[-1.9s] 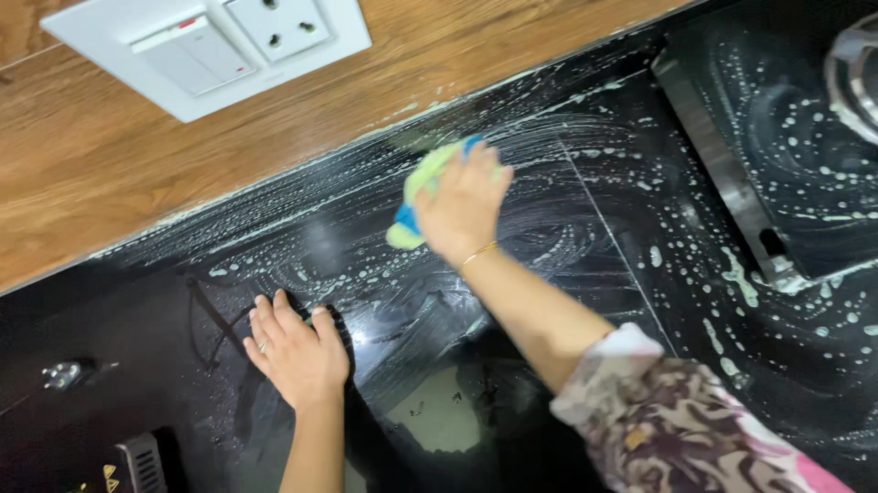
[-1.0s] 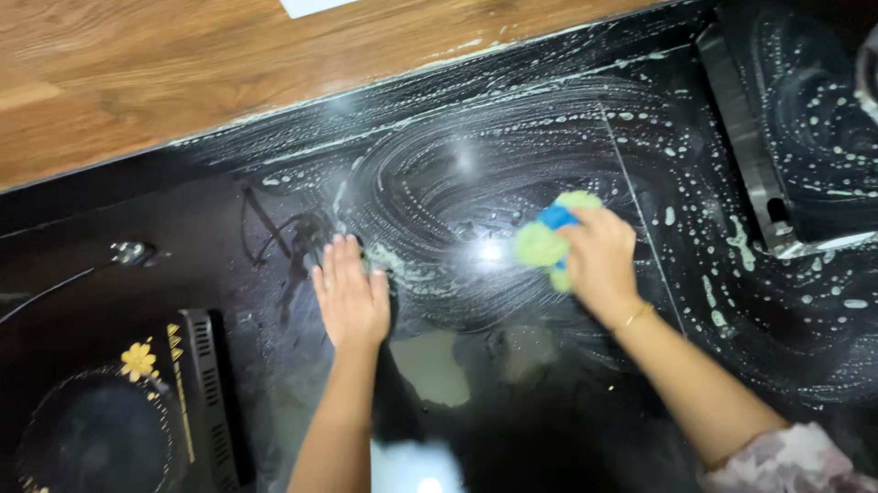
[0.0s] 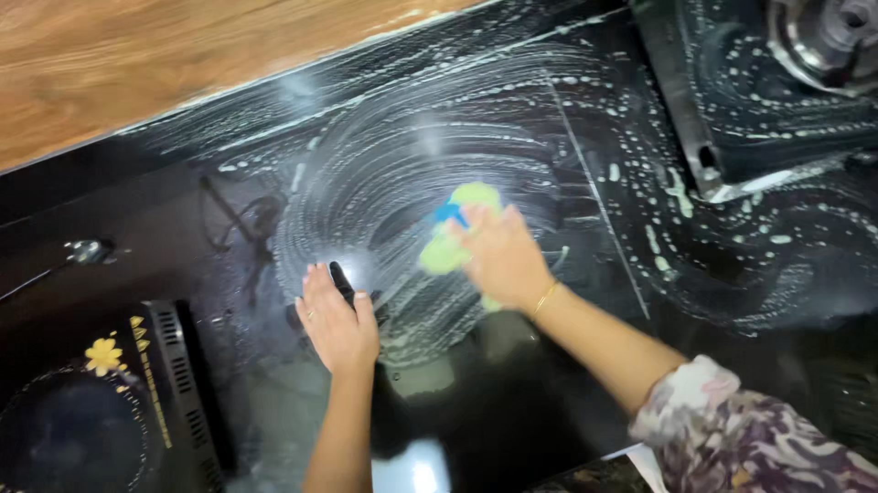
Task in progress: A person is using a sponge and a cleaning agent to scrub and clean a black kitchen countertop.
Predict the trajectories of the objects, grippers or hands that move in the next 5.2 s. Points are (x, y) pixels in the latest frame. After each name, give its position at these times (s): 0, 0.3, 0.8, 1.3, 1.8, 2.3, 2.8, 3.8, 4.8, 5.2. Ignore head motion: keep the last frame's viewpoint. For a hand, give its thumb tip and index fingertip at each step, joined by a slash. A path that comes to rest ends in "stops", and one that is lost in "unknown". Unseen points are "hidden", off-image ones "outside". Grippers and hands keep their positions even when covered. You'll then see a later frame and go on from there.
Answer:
green and blue sponge cloth: (457, 230) (598, 170) (614, 277) (316, 368) (521, 373) (794, 336) (648, 316) (290, 476) (260, 426) (145, 489)
black induction cooktop with gold flowers: (89, 411) (89, 411) (89, 411) (89, 411) (89, 411) (89, 411) (89, 411) (90, 419) (186, 381) (185, 363)
left hand: (363, 293)/(322, 266) (453, 282)/(422, 242) (499, 362)/(485, 315) (313, 425)/(287, 392) (477, 405)/(448, 365) (630, 364)/(611, 318) (530, 428)/(516, 384) outside outside outside
right hand: (463, 257)/(444, 229) (590, 199)/(591, 160) (585, 300)/(606, 267) (314, 424)/(299, 387) (522, 414)/(509, 374) (767, 362)/(789, 328) (619, 349)/(636, 311) (318, 483)/(276, 470) (277, 429)/(258, 413) outside

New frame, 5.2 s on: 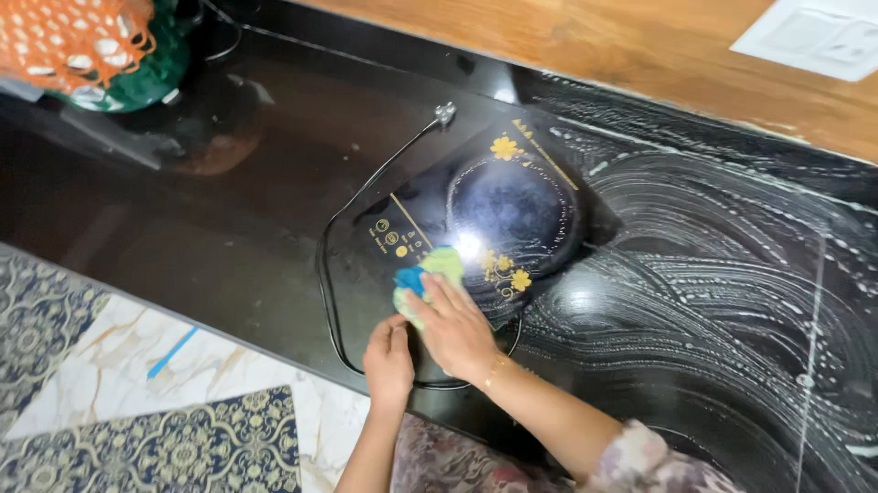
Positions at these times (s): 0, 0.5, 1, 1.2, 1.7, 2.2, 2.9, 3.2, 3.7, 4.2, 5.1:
green and blue sponge cloth: (425, 279) (417, 183) (446, 249) (387, 218) (512, 139) (519, 236) (515, 172) (563, 209) (414, 194) (541, 145) (612, 234)
left hand: (401, 332)/(411, 321) (387, 276)/(374, 257) (373, 247)/(365, 229) (359, 243)/(360, 228) (418, 243)/(393, 211) (418, 241)/(394, 211) (410, 243)/(398, 216) (410, 243)/(398, 216) (396, 237)/(386, 210) (414, 243)/(396, 213) (461, 262)/(464, 220)
right hand: (432, 324)/(412, 290) (414, 210)/(407, 180) (440, 279)/(441, 251) (390, 256)/(372, 230) (504, 166)/(508, 136) (504, 268)/(514, 235) (504, 202)/(505, 170) (540, 237)/(555, 203) (405, 231)/(401, 205) (533, 167)/(541, 141) (604, 236)/(626, 233)

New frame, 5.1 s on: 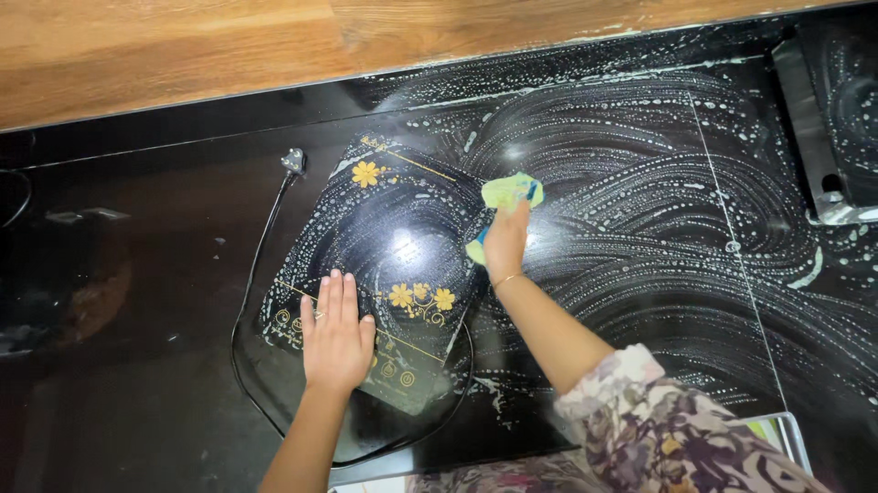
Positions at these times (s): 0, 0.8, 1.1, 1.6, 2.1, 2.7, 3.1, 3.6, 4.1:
green and blue sponge cloth: (505, 205) (431, 380) (403, 418) (352, 415) (310, 341) (376, 393) (336, 348) (393, 394) (307, 336)
left hand: (370, 319)/(350, 276) (372, 320)/(350, 282) (372, 376)/(350, 337) (345, 419)/(320, 394) (278, 345)/(271, 336) (364, 395)/(342, 387) (313, 356)/(294, 351) (388, 402)/(362, 397) (277, 341)/(246, 339)
right hand: (498, 212)/(517, 197) (421, 388)/(424, 375) (392, 407)/(379, 410) (336, 390)/(340, 385) (364, 364)/(343, 334) (366, 362)/(342, 329) (367, 363)/(350, 328) (372, 369)/(356, 327) (368, 364)/(364, 321)

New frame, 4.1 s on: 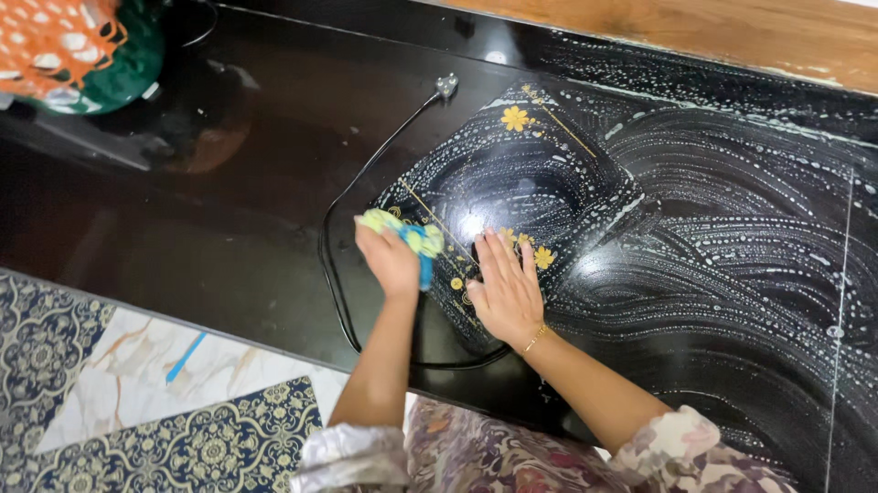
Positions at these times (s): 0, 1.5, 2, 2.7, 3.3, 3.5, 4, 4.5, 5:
green and blue sponge cloth: (409, 240) (484, 176) (461, 239) (442, 323) (499, 375) (463, 380) (533, 280) (496, 221) (506, 138)
left hand: (384, 232)/(359, 219) (474, 149)/(468, 139) (453, 229)/(446, 218) (423, 323)/(418, 314) (482, 382)/(459, 373) (444, 392)/(451, 387) (520, 260)/(525, 254) (488, 243)/(487, 219) (506, 239)/(501, 205)
right hand: (472, 278)/(480, 241) (476, 255)/(493, 213) (485, 249)/(496, 209) (482, 258)/(493, 222) (493, 264)/(497, 230) (496, 266)/(498, 229) (545, 281)/(545, 249) (505, 225)/(501, 195) (513, 141)/(520, 147)

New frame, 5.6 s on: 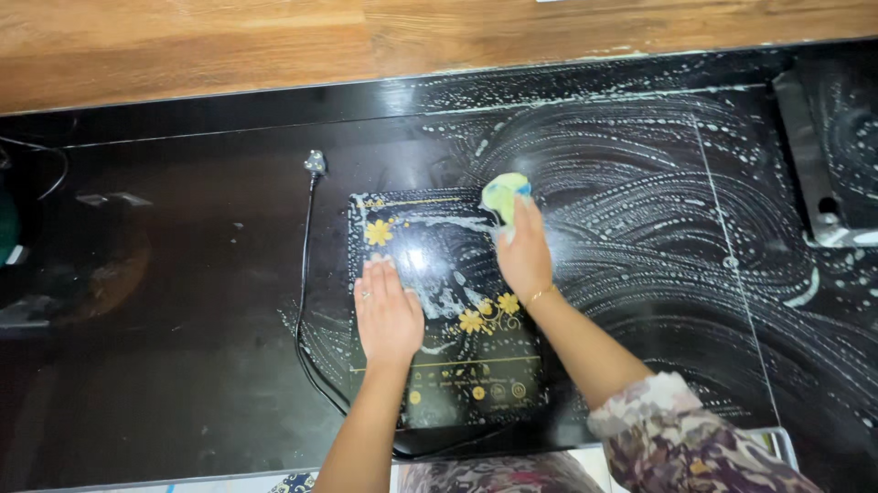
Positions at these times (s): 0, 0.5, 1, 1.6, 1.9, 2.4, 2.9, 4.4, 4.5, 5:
green and blue sponge cloth: (505, 197) (545, 277) (545, 291) (588, 323) (603, 354) (555, 361) (592, 390) (485, 448) (474, 452) (557, 439)
black induction cooktop with gold flowers: (446, 304) (446, 304) (446, 304) (422, 278) (409, 283) stops
black power cord with plug: (299, 336) (299, 336) (299, 336) (504, 417) (539, 435) outside (509, 478) outside outside outside
left hand: (409, 292)/(389, 262) (437, 338)/(418, 305) (582, 424)/(572, 371) (515, 396)/(520, 374) (565, 405)/(558, 384) (587, 457)/(574, 456) (548, 380)/(560, 393) (429, 447)/(431, 473) (407, 478)/(407, 484) outside
right hand: (507, 231)/(518, 197) (541, 311)/(551, 286) (550, 340)/(539, 323) (589, 339)/(578, 321) (598, 328)/(578, 326) (555, 337)/(535, 343) (576, 365)/(576, 379) (475, 412)/(480, 430) (465, 410)/(470, 428) (544, 411)/(541, 420)

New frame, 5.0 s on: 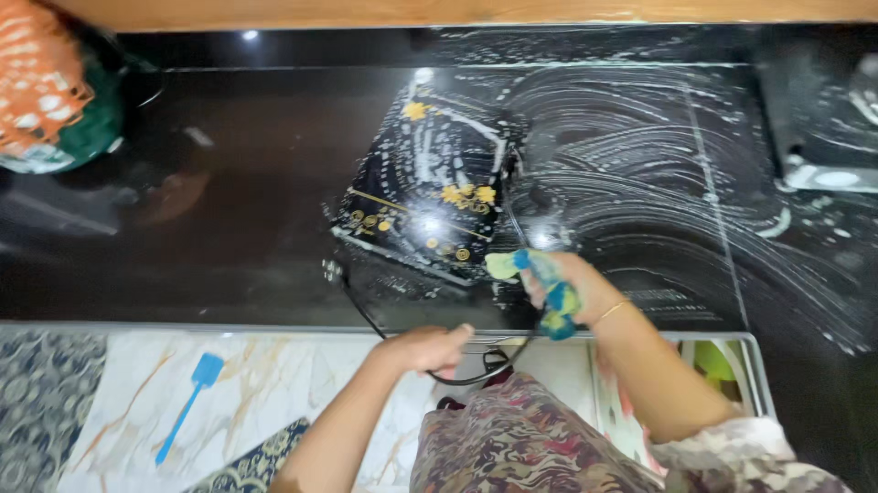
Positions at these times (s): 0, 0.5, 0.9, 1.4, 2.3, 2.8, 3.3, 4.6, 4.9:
green and blue sponge cloth: (542, 285) (727, 299) (766, 190) (785, 124) (733, 173) (688, 220) (667, 243) (570, 243) (621, 266)
black induction cooktop with gold flowers: (428, 185) (428, 185) (428, 185) (428, 185) (428, 185) (428, 185) (428, 185) (478, 192) (541, 206)
black power cord with plug: (460, 382) (669, 368) (786, 247) (722, 60) (689, 111) (668, 164) (648, 169) stops
left hand: (474, 330)/(446, 381) (654, 288)/(668, 336) (703, 174)/(752, 205) (612, 23)/(652, 6) (652, 55)/(667, 79) (616, 158)/(599, 172) (523, 179)/(517, 185) (422, 157)/(406, 161) (486, 174)/(469, 164)
right hand: (533, 259)/(530, 271) (744, 258)/(722, 276) (760, 135)/(721, 176) (773, 122)/(757, 123) (731, 177)/(731, 167) (700, 234)/(692, 227) (675, 235)/(682, 225) (558, 228)/(554, 221) (613, 237)/(608, 246)

